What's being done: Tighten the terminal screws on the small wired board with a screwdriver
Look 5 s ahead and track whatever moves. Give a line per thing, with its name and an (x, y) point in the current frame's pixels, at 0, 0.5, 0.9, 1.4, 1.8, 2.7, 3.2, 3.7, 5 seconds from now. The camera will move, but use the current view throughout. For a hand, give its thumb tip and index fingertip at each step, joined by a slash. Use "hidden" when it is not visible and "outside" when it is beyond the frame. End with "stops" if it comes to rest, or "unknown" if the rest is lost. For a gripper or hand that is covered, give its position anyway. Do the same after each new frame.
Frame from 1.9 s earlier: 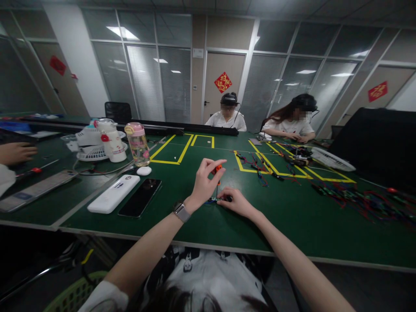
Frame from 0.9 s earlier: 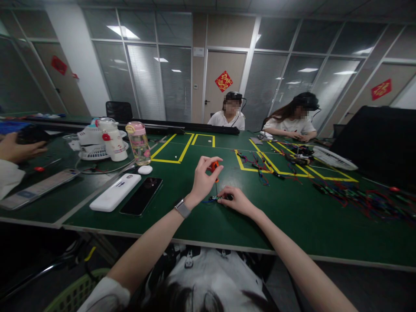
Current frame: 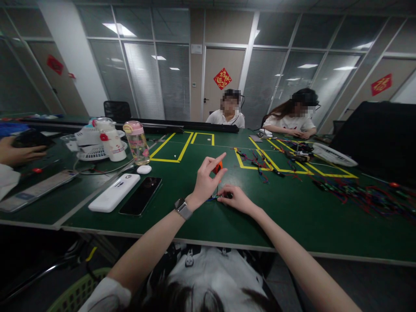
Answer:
left hand: (225, 169)/(227, 155) (224, 168)/(226, 159) (217, 165)/(224, 155) (216, 163)/(222, 154) (222, 166)/(225, 158) (218, 164)/(225, 156) (221, 165)/(225, 158) stops

